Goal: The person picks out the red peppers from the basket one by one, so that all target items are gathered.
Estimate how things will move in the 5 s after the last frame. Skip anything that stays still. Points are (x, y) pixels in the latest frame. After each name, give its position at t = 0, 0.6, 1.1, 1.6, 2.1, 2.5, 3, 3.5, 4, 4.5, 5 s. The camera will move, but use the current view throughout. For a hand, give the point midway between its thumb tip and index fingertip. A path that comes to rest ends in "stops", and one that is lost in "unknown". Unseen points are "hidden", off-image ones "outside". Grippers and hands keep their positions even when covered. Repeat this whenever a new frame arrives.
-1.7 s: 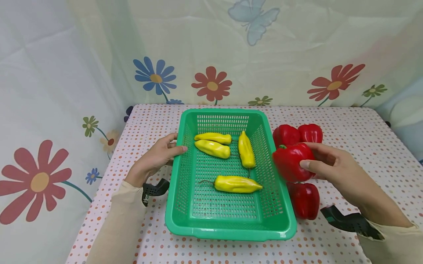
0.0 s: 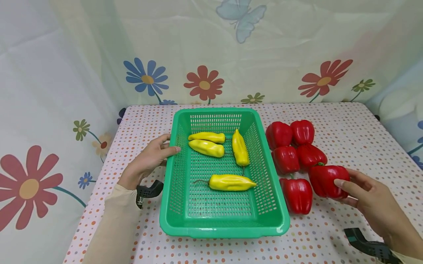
red bell pepper: (329, 181) (328, 186) (327, 188) (325, 189) (324, 189) (323, 189) (323, 189) (322, 188) (318, 187) (319, 187) hidden
right hand: (346, 174) (345, 178) (345, 180) (342, 180) (341, 180) (341, 180) (340, 181) (339, 180) (336, 179) (335, 179) unknown

